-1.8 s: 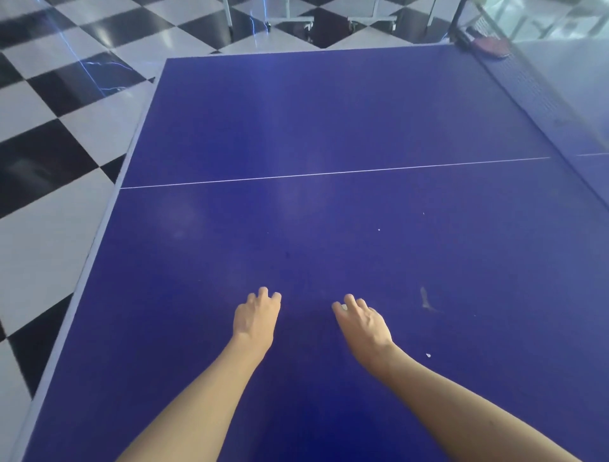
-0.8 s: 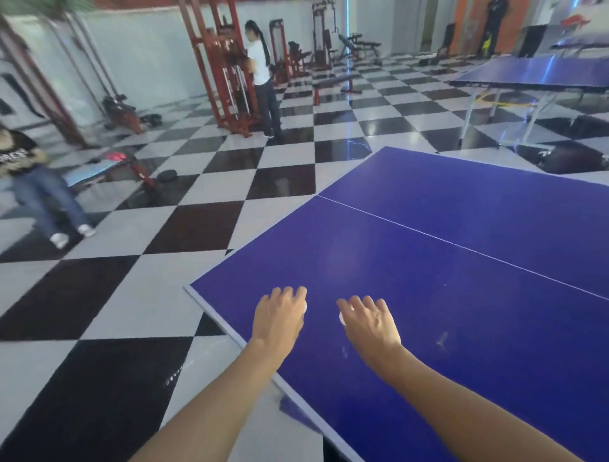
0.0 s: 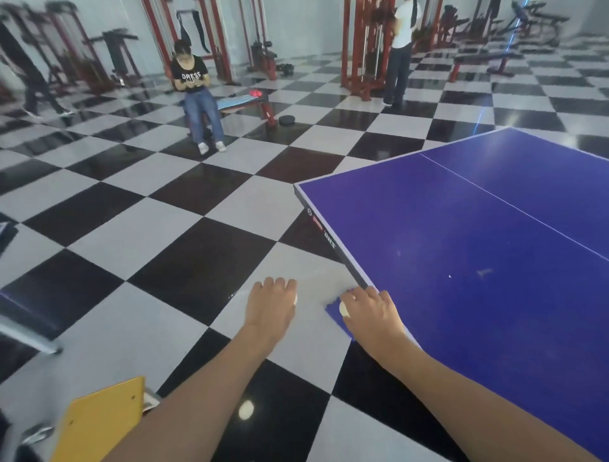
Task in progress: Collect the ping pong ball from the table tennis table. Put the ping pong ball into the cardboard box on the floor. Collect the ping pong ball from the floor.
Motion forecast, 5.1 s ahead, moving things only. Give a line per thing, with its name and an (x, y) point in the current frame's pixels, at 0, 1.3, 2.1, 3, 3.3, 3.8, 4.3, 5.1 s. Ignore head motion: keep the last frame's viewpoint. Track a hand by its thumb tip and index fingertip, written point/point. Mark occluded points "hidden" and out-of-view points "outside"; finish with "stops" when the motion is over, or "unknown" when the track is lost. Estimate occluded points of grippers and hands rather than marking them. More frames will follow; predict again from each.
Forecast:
white ping pong ball: (294, 299) outside outside hidden hidden hidden hidden hidden
white ping pong ball: (344, 309) outside outside hidden hidden hidden hidden hidden
left hand: (288, 296)/(288, 286) outside outside outside outside (346, 438)/(336, 381) (362, 292)/(353, 251) (337, 169)/(336, 148)
right hand: (360, 317)/(351, 304) outside outside outside outside outside/(388, 419) (380, 321)/(397, 287) (348, 183)/(363, 165)

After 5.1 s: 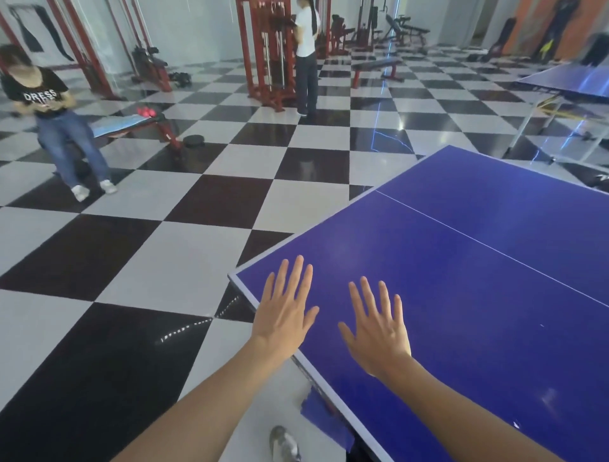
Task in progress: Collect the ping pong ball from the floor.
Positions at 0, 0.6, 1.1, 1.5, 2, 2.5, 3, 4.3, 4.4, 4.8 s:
left hand: (316, 303)/(305, 263) (226, 202)/(223, 178) (210, 176)/(217, 156) (230, 156)/(238, 138) (271, 126)/(279, 111) (314, 120)/(324, 107) (356, 134)/(367, 123) (374, 229)/(383, 228) (375, 232)/(383, 233) (375, 235)/(378, 240)
right hand: (340, 322)/(357, 283) (242, 221)/(255, 198) (217, 203)/(235, 189) (239, 181)/(256, 172) (276, 151)/(290, 144) (313, 134)/(325, 127) (356, 143)/(369, 139) (374, 231)/(383, 232) (374, 234)/(383, 235) (372, 237)/(380, 240)

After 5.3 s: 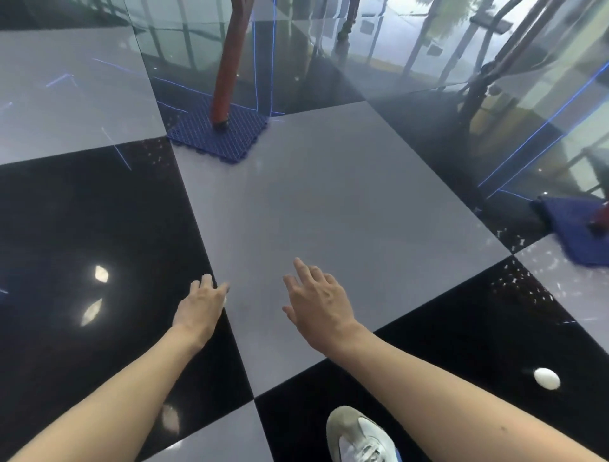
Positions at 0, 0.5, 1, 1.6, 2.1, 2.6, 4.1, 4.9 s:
white ping pong ball: (225, 298) (332, 312) (444, 352) (479, 366) (474, 348) hidden hidden hidden
white ping pong ball: (546, 378) (546, 378) (546, 378) (544, 372) (529, 368) hidden hidden hidden
left hand: (214, 303)/(221, 290) (339, 313)/(331, 293) (453, 349)/(445, 328) (490, 368)/(485, 350) (483, 349)/(480, 329) outside unknown
right hand: (284, 303)/(288, 272) (394, 346)/(414, 294) (489, 382)/(500, 345) (555, 404)/(543, 375) (544, 373)/(544, 355) outside unknown

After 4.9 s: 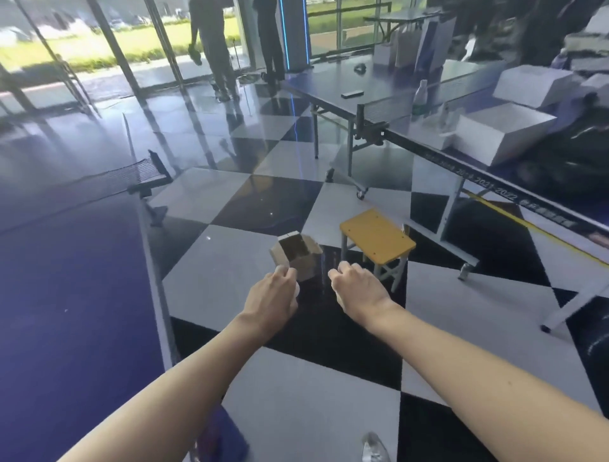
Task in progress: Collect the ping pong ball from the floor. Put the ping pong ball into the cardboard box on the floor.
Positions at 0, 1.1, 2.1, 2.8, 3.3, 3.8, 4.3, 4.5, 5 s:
white ping pong ball: (296, 289) (281, 198) hidden hidden hidden hidden hidden hidden hidden
left hand: (292, 288)/(292, 281) (279, 196)/(278, 197) (290, 251)/(288, 245) (256, 185)/(243, 170) (208, 146)/(192, 128) (182, 124)/(169, 111) (168, 106)/(157, 95) (161, 100)/(151, 89) (148, 92)/(137, 85)
right hand: (346, 286)/(337, 279) (305, 200)/(300, 194) (298, 247)/(297, 244) (262, 191)/(258, 175) (216, 153)/(211, 138) (197, 125)/(195, 111) (175, 107)/(174, 95) (167, 99)/(165, 88) (155, 89)/(151, 82)

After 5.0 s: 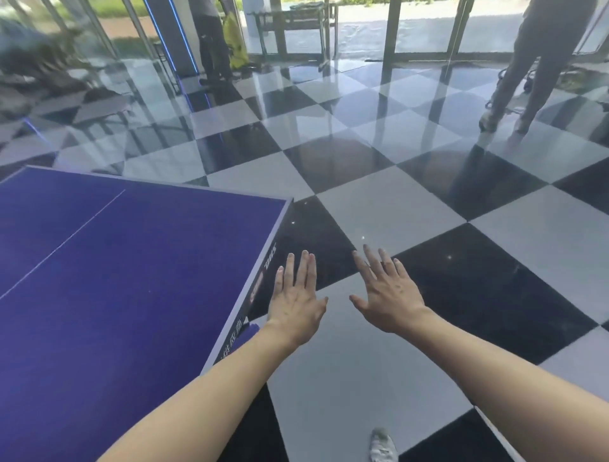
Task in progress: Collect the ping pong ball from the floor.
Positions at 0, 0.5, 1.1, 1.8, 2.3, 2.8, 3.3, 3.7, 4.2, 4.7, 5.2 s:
white ping pong ball: hidden (216, 209) (216, 209) (216, 209) (216, 209) (216, 209) (216, 209) (216, 209) (215, 211) (211, 205) (206, 197)
left hand: (323, 294)/(305, 255) (315, 178)/(298, 157) (280, 125)/(264, 112) (231, 119)/(214, 114) (208, 136)/(193, 136) (213, 186)/(202, 188) (231, 228)/(224, 229) (236, 236)/(229, 237) (232, 231)/(224, 229) (229, 226)/(223, 224) (213, 206)/(206, 205)
right hand: (350, 291)/(359, 250) (326, 179)/(325, 155) (292, 120)/(285, 106) (238, 113)/(225, 105) (212, 128)/(198, 123) (217, 179)/(206, 179) (226, 210)/(217, 212) (225, 211)/(218, 213) (224, 212)/(217, 215) (222, 207)/(218, 210) (207, 196)/(201, 196)

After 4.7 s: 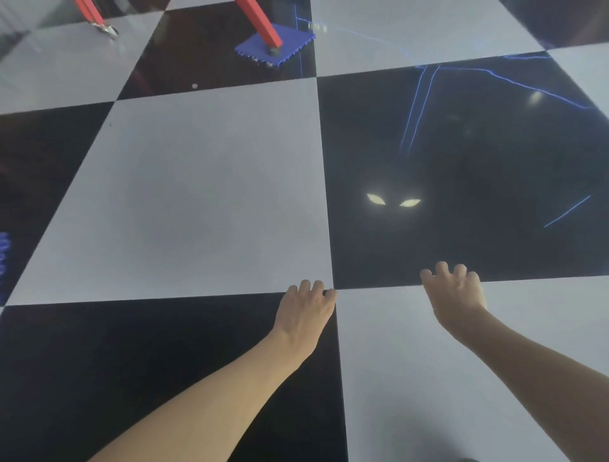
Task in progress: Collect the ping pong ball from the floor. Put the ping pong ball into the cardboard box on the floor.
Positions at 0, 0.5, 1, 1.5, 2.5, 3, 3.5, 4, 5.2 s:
white ping pong ball: (413, 256) (362, 210) hidden hidden hidden hidden hidden hidden outside
left hand: (304, 319)/(321, 299) (209, 235)/(242, 199) unknown
right hand: (449, 309)/(435, 290) (375, 215)/(382, 186) unknown

